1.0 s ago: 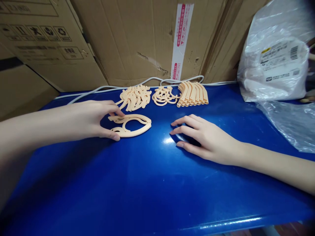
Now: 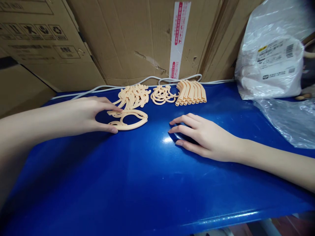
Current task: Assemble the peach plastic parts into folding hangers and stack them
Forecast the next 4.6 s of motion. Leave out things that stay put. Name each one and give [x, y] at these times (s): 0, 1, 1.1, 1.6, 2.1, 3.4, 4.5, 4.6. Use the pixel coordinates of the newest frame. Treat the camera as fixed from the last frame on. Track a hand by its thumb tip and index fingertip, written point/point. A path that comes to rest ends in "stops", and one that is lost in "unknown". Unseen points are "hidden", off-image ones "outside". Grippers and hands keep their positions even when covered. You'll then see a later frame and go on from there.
folded peach plastic hanger: [125, 120] [118, 118] stops
long peach hanger arm: hidden hidden hidden hidden [200, 90] [173, 148] [170, 139] [170, 137]
long peach hanger arm: hidden hidden hidden hidden [196, 90] [168, 135] [166, 131] [166, 130]
left hand: [125, 128]/[123, 114] [165, 137]/[169, 115] [170, 146]/[174, 122] [168, 148]/[170, 127] [165, 148]/[168, 127] [160, 137]/[154, 134] [152, 130]/[158, 130] [152, 130]/[161, 130]
right hand: [177, 143]/[170, 136] [178, 143]/[169, 135] [178, 143]/[170, 134] [182, 122]/[179, 116] [193, 84]/[204, 80] [178, 138]/[176, 138] [181, 141]/[179, 139] [179, 139]/[181, 138]

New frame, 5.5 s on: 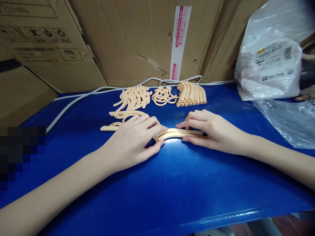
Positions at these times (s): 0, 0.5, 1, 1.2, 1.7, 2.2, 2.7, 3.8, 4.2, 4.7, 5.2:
long peach hanger arm: [177, 135] [176, 139] [174, 141] [174, 140] [175, 141] [174, 143] [174, 143] [178, 143] stops
long peach hanger arm: [177, 130] [176, 135] [174, 136] [174, 136] [174, 136] [173, 137] [173, 137] [176, 137] stops
peach hanger hook: hidden hidden hidden hidden hidden [156, 95] [165, 97] [183, 125] stops
left hand: [165, 139]/[166, 133] [161, 144]/[160, 139] [162, 143]/[159, 140] [162, 143]/[159, 140] [162, 142]/[155, 141] [161, 144]/[155, 142] [161, 142]/[154, 143] [165, 143]/[161, 139] [165, 144]/[161, 139] [144, 108]/[136, 109] [125, 106]/[118, 109]
right hand: [184, 139]/[177, 129] [185, 146]/[178, 135] [185, 148]/[178, 137] [184, 149]/[178, 137] [175, 102]/[174, 102] [160, 95]/[161, 98] [172, 103]/[172, 106] [191, 131]/[191, 132] [190, 131]/[191, 131] [192, 130]/[192, 131] [193, 132]/[192, 131]

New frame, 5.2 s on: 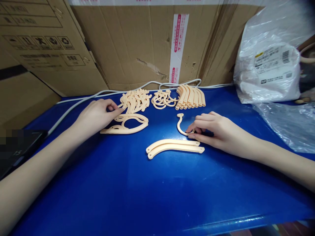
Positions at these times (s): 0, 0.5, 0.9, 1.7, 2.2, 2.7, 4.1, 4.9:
folded peach plastic hanger: [125, 124] [125, 124] [125, 124] [125, 124] [125, 125] [115, 122] stops
small wavy peach hanger clip: [123, 104] [123, 103] [123, 99] [157, 127] [163, 134] stops
small wavy peach hanger clip: hidden hidden hidden [123, 104] [123, 104] [123, 104] [123, 104] [145, 124]
left hand: [124, 109]/[117, 113] [122, 108]/[116, 114] [121, 107]/[116, 112] [151, 130]/[141, 131] [121, 133]/[122, 116] [132, 119]/[126, 107] [145, 119]/[139, 123] [136, 132]/[132, 137]

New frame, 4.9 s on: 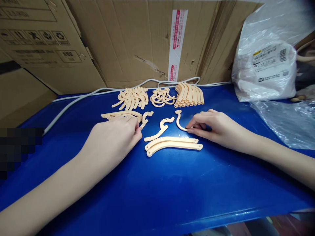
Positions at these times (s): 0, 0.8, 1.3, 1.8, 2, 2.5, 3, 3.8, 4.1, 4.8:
long peach hanger arm: [174, 144] [174, 144] [174, 144] [174, 144] [174, 144] [174, 144] [174, 144] [174, 146] [174, 147] [179, 150]
peach hanger hook: [180, 126] [179, 125] [181, 125] [181, 125] [181, 125] [181, 125] [181, 125] [182, 125] [182, 126] [188, 121]
small wavy peach hanger clip: [161, 129] [161, 129] [163, 131] [159, 123] stops
small wavy peach hanger clip: [144, 121] [163, 126] [163, 126] [159, 120] stops
left hand: [135, 129]/[131, 135] [155, 133]/[149, 138] [160, 136]/[161, 136] [156, 134]/[158, 128] [155, 134]/[155, 129] [155, 134]/[155, 129] [155, 133]/[155, 128] [166, 150]/[162, 146] [164, 148]/[160, 149] [166, 149]/[162, 150]
right hand: [188, 131]/[188, 132] [188, 131]/[189, 132] [180, 135]/[170, 125] [172, 125]/[165, 117] [172, 126]/[164, 118] [180, 120]/[169, 115] [179, 122]/[169, 117] [185, 114]/[179, 114] [184, 117]/[178, 116] [186, 112]/[181, 114]

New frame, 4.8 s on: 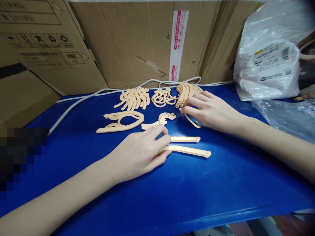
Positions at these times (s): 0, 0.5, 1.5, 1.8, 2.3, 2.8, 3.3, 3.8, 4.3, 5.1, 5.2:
long peach hanger arm: [181, 149] [188, 140] [134, 129] [147, 130] [147, 133] [155, 133] [158, 132] [160, 133] stops
peach hanger hook: [190, 121] [193, 123] [181, 108] [173, 108] [173, 110] [176, 109] stops
left hand: [168, 149]/[164, 150] [167, 136]/[163, 136] [149, 106]/[147, 123] [154, 121]/[150, 137] [154, 133]/[146, 143] [161, 135]/[163, 135] [160, 135]/[162, 136] [160, 138]/[163, 130] [163, 138]/[163, 130] stops
right hand: [188, 112]/[182, 114] [188, 112]/[182, 114] [175, 123]/[177, 123] [172, 119]/[174, 124] [168, 122]/[171, 114] [171, 118]/[173, 111] [172, 118]/[172, 107] [170, 120]/[171, 109] [171, 122]/[173, 109] [171, 120]/[171, 103] [171, 120]/[169, 102]

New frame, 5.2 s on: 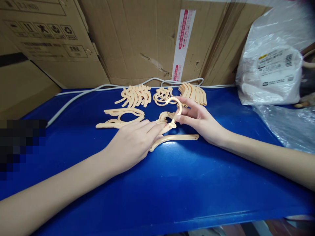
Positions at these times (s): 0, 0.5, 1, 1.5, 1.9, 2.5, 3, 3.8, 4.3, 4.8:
long peach hanger arm: [163, 130] [164, 131] [164, 131] [162, 132] [141, 133] [134, 145] [133, 147] [131, 151] [133, 150] [134, 149]
long peach hanger arm: [174, 138] [174, 138] [174, 138] [174, 138] [172, 138] [163, 137] [168, 131] [170, 135] [168, 135] [167, 136]
peach hanger hook: [179, 108] [180, 108] [179, 109] [178, 110] [170, 101] [156, 106] [155, 107] [159, 115] [155, 112] [158, 110]
left hand: [164, 137]/[166, 125] [164, 136]/[167, 124] [164, 137]/[167, 127] [162, 136]/[165, 126] [157, 129]/[158, 124] [158, 123]/[156, 125] [157, 124]/[156, 124] [160, 128]/[160, 130] [160, 129]/[155, 131] [159, 129]/[155, 129]
right hand: [174, 118]/[173, 99] [174, 118]/[171, 97] [174, 120]/[169, 99] [172, 122]/[168, 100] [168, 132]/[166, 101] [165, 137]/[163, 138] [170, 130]/[168, 132] [165, 140]/[168, 139] [165, 140]/[165, 137] [166, 140]/[165, 136]

